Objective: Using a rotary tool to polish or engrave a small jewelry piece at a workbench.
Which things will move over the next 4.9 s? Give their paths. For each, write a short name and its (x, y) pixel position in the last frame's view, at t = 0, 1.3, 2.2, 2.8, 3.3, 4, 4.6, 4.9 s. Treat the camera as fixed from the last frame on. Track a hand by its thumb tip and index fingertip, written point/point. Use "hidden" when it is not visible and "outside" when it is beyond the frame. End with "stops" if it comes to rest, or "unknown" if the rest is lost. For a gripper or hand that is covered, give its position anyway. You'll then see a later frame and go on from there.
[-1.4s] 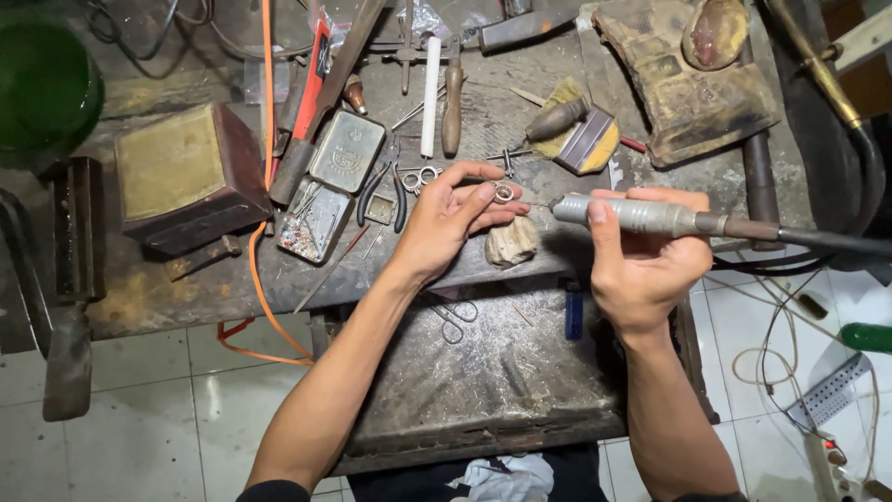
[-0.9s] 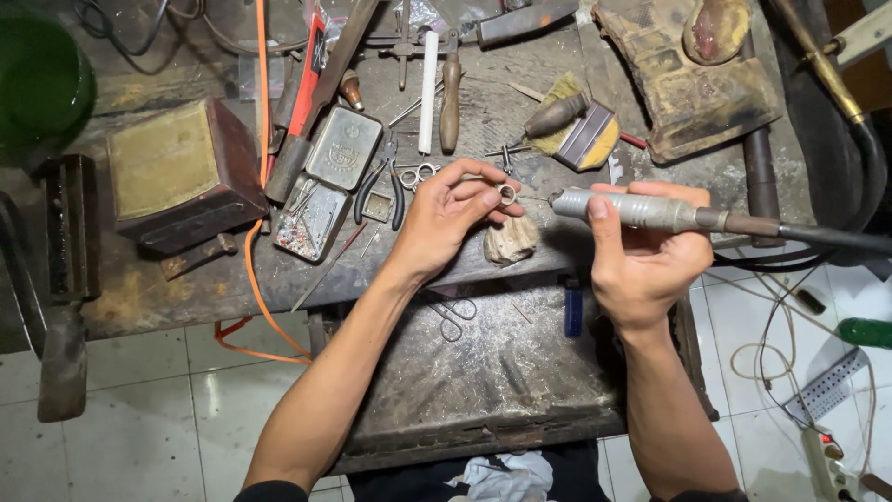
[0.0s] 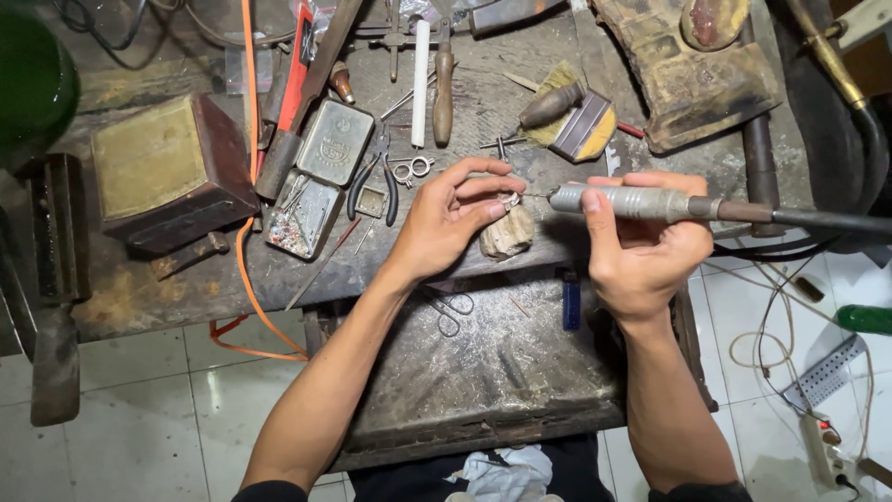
silver rotary tool handpiece: (641, 204) (630, 204) (622, 200) (624, 198) (614, 118) (506, 71) (655, 193) (642, 208)
left hand: (505, 209)/(510, 165) (508, 207)/(509, 196) (506, 208)/(508, 202) (507, 210)/(504, 203) (503, 208)/(499, 204) (501, 207)/(493, 210) (503, 210)/(504, 205) (504, 208)/(510, 194)
right hand: (583, 181)/(621, 183) (579, 186)/(616, 186) (567, 189)/(607, 183) (565, 188)/(605, 182) (560, 99)/(593, 92) (472, 67)/(494, 64) (614, 183)/(645, 175) (581, 190)/(618, 187)

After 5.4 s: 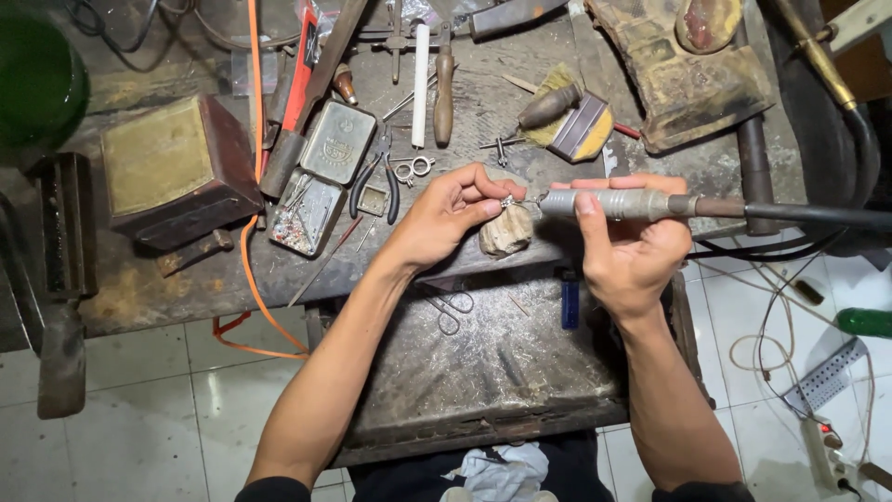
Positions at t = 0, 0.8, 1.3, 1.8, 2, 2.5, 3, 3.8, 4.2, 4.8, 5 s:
silver rotary tool handpiece: (627, 204) (628, 204) (629, 204) (628, 204) (628, 205) (626, 205) (620, 193) (619, 188) (621, 186) (619, 189) (617, 194)
right hand: (569, 190)/(600, 188) (569, 187)/(600, 186) (567, 186)/(598, 187) (568, 186)/(598, 186) (569, 186)/(598, 187) (566, 187)/(598, 185) (563, 185)/(600, 178) (558, 182)/(591, 172) stops

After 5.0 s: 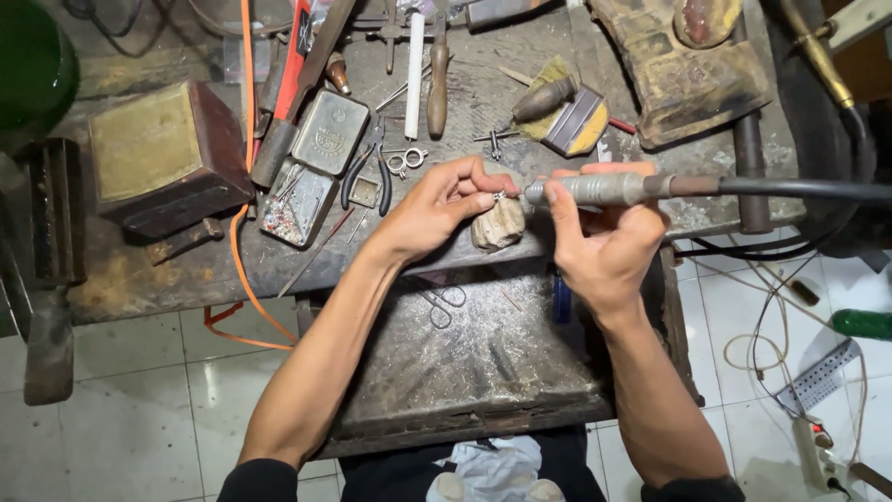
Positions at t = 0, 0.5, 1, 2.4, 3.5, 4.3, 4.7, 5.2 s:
silver rotary tool handpiece: (606, 190) (659, 187) (644, 146) (567, 95) (620, 199) (604, 194) (601, 190) (613, 203)
right hand: (549, 179)/(579, 171) (611, 167)/(643, 162) (600, 133)/(628, 126) (512, 84)/(544, 68) (569, 180)/(604, 178) (545, 186)/(574, 178) (543, 184)/(572, 173) (555, 190)/(587, 182)

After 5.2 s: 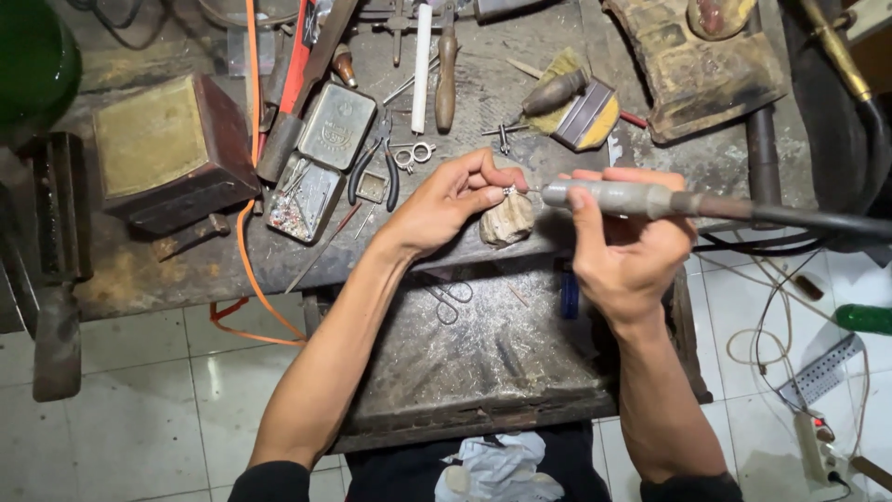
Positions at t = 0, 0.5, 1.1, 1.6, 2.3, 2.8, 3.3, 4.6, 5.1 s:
silver rotary tool handpiece: (629, 198) (625, 192) (615, 185) (608, 192) (625, 198) (611, 106) (503, 61) (624, 188) (613, 189)
right hand: (569, 185)/(602, 177) (575, 179)/(604, 173) (558, 180)/(587, 173) (558, 182)/(585, 178) (573, 180)/(600, 175) (562, 94)/(591, 81) (473, 63)/(496, 48) (570, 173)/(600, 172) (557, 179)/(590, 174)

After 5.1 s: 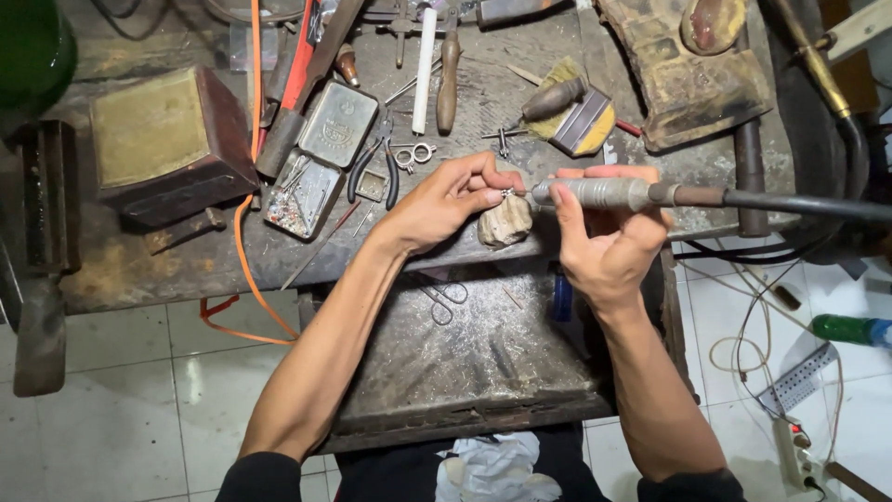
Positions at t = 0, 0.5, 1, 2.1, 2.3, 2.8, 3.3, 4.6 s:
silver rotary tool handpiece: (612, 194) (616, 190) (624, 196) (595, 197) (619, 196) (612, 196) (604, 193) (641, 223)
right hand: (558, 183)/(590, 179) (561, 179)/(593, 176) (565, 177)/(594, 177) (548, 182)/(579, 180) (560, 178)/(593, 177) (559, 179)/(591, 178) (554, 182)/(584, 178) (612, 197)/(640, 198)

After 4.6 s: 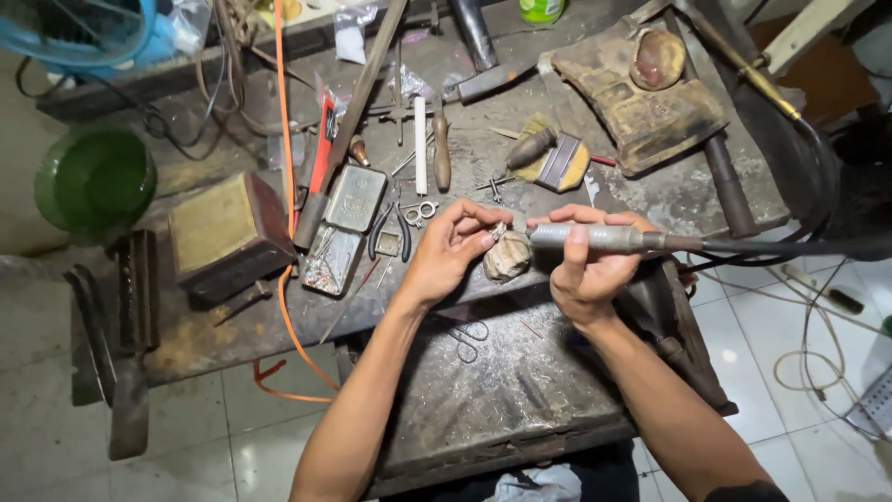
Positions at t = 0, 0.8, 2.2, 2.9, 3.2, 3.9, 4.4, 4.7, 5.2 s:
silver rotary tool handpiece: (605, 238) (611, 227) (616, 222) (505, 121) (481, 128) (614, 182) (611, 221) (601, 221) (597, 223)
left hand: (494, 238)/(495, 216) (493, 239)/(516, 222) (490, 238)/(495, 204) (486, 235)/(492, 202) (487, 237)/(494, 206) (492, 236)/(505, 214) (495, 237)/(503, 218) stops
right hand: (574, 221)/(601, 219) (584, 212)/(609, 206) (586, 203)/(616, 196) (467, 121)/(490, 109) (460, 123)/(476, 110) (585, 167)/(618, 154) (568, 212)/(599, 205) (557, 211)/(584, 208) (555, 213)/(582, 210)

